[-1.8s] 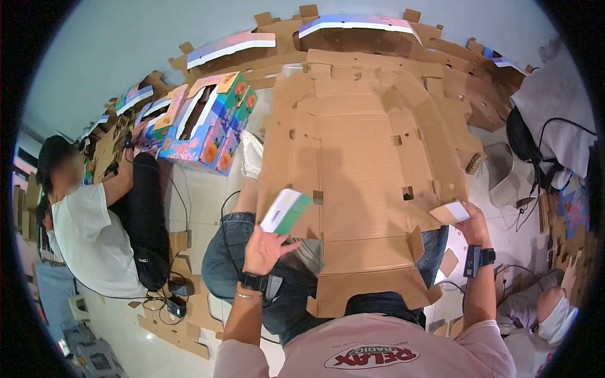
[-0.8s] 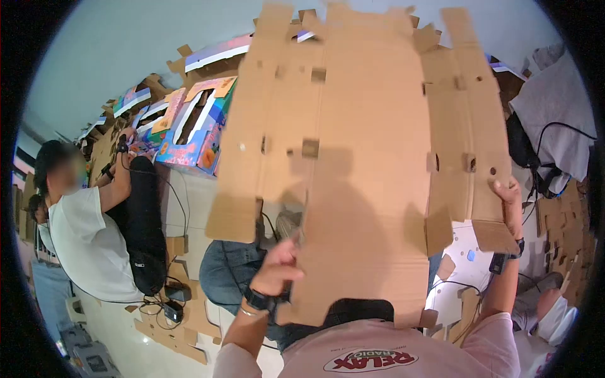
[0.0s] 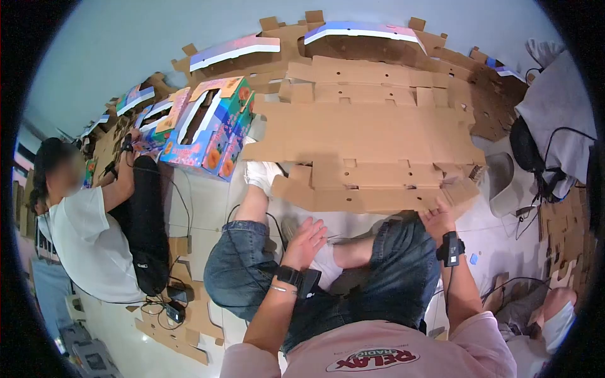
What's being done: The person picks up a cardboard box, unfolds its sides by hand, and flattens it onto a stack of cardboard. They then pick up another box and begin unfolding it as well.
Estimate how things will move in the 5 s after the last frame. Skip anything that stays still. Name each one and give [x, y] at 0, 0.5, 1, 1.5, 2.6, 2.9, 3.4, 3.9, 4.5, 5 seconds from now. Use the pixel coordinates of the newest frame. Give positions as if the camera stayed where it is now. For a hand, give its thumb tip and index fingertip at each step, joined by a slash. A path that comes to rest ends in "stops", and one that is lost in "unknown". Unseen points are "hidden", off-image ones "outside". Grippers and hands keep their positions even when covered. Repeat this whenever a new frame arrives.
unfolded brown cardboard box: [364, 133] [376, 128] [382, 123] stops
left hand: [307, 225]/[313, 218] [318, 185]/[315, 179] [320, 181]/[320, 180] [323, 181]/[322, 183] [339, 185]/[330, 163] [329, 205]/[318, 166] [322, 202]/[318, 166] [342, 168]/[315, 128] unknown
right hand: [438, 196]/[432, 199] [445, 173]/[443, 169] [438, 195]/[433, 191] [439, 192]/[431, 188] [426, 201]/[432, 192] [434, 187]/[451, 170] [428, 182]/[448, 169] unknown

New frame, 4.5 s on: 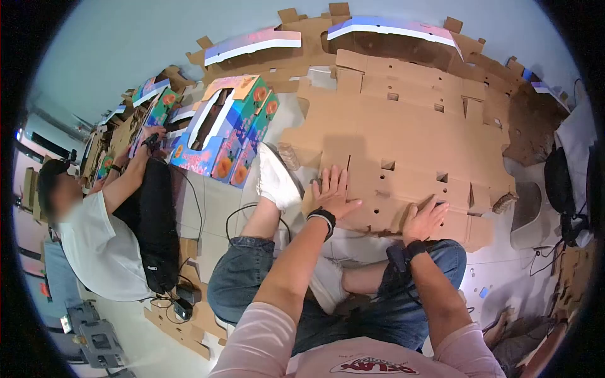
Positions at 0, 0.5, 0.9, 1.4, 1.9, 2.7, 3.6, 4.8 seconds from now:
colorful printed peach box: [218, 123] [218, 123] [218, 123] [219, 119] [229, 118] [340, 117] [351, 116] [348, 94]
right hand: [415, 208]/[440, 198] [393, 193]/[410, 175] stops

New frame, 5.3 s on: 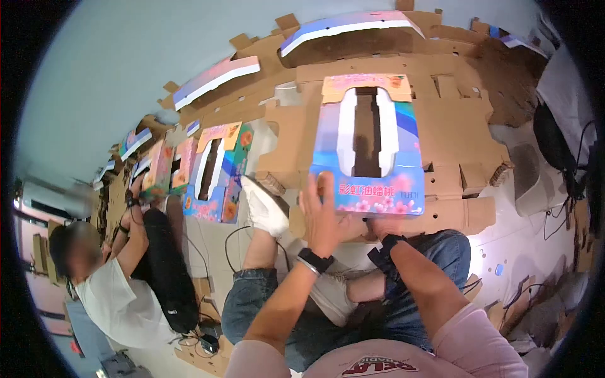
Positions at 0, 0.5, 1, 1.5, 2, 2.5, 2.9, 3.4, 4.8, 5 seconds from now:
colorful printed peach box: [368, 140] [369, 141] [369, 141] [371, 141] [388, 129] [449, 119] [425, 129] [355, 196] [381, 193] [378, 201]
left hand: [347, 215]/[329, 175] [342, 251]/[318, 214] [341, 253]/[317, 213] [329, 250]/[319, 217] [320, 245]/[319, 216] [324, 252]/[317, 217] [323, 254]/[317, 219] [323, 254]/[320, 222] [325, 261]/[311, 227] [325, 275]/[319, 253]
right hand: [369, 212]/[376, 203] [378, 199]/[410, 194] [410, 237]/[419, 232] [364, 224]/[371, 190] [381, 219]/[381, 196] [447, 180]/[447, 154] [444, 192]/[436, 170] [394, 268]/[376, 257] [400, 271]/[388, 252] [384, 294]/[386, 263]

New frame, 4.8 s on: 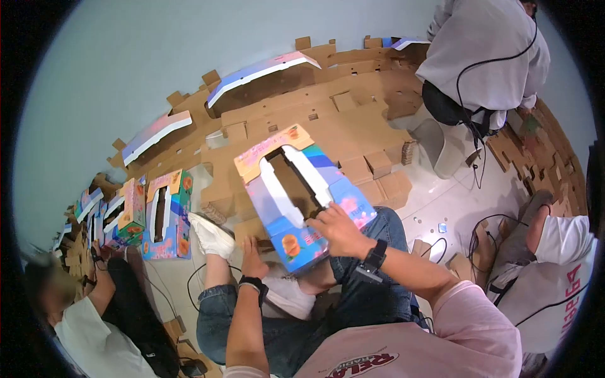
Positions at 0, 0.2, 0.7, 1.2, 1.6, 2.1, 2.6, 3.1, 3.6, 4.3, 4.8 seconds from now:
colorful printed peach box: [300, 192] [297, 194] [294, 197] [287, 198] [284, 196] [282, 195] [282, 198] stops
left hand: [272, 264]/[252, 237] [276, 277]/[266, 260] [263, 263]/[259, 253] [278, 260]/[256, 241] [317, 237]/[304, 211] [337, 219]/[322, 203] [334, 215]/[325, 211] [334, 218]/[323, 216] stops
right hand: [329, 238]/[310, 222] [319, 256]/[306, 224] [349, 219]/[342, 210] [344, 225]/[334, 215] [339, 239]/[330, 215] [339, 243]/[330, 216] [336, 246]/[327, 220] [337, 225]/[327, 223] [338, 218]/[326, 222] stops

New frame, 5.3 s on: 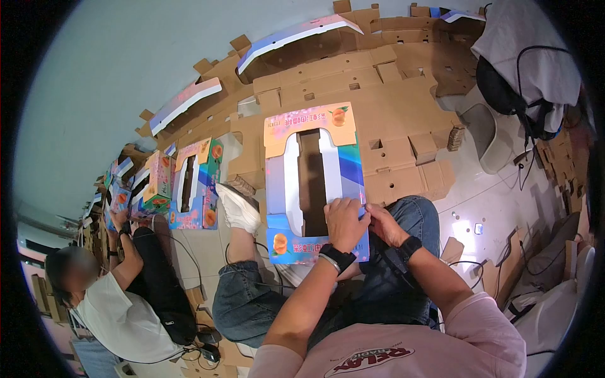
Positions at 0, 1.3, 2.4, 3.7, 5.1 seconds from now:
colorful printed peach box: [314, 180] [314, 182] [314, 182] [312, 186] [313, 194]
left hand: [367, 213]/[358, 208] [366, 215]/[359, 211] [366, 216]/[360, 211] [368, 244]/[357, 206] [286, 259]/[289, 242]
right hand: [369, 205]/[359, 209] [369, 203]/[357, 207] [368, 202]/[359, 208] [365, 206]/[354, 207] [371, 218]/[365, 213]

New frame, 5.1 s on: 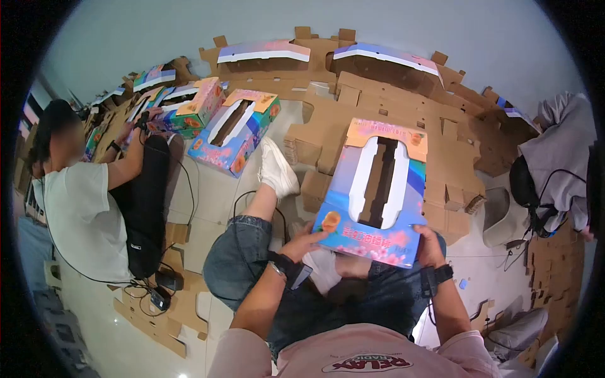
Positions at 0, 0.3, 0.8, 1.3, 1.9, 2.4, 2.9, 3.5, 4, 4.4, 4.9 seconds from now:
left hand: [327, 232]/[328, 220] [346, 244]/[342, 227] [346, 247]/[340, 228] [347, 257]/[339, 230] [345, 258]/[340, 232] [344, 258]/[340, 233] [343, 257]/[343, 234] [343, 257]/[342, 235] [342, 256]/[342, 236] [341, 252]/[339, 233] [339, 252]/[334, 230]
right hand: [415, 227]/[408, 223] [430, 211]/[434, 197] [338, 224]/[347, 204] [336, 221]/[338, 217] [341, 236]/[340, 221] [409, 216]/[416, 202] [435, 213]/[432, 211] [428, 225]/[423, 222] [420, 232]/[419, 220] [421, 229]/[417, 220] [426, 224]/[418, 222]

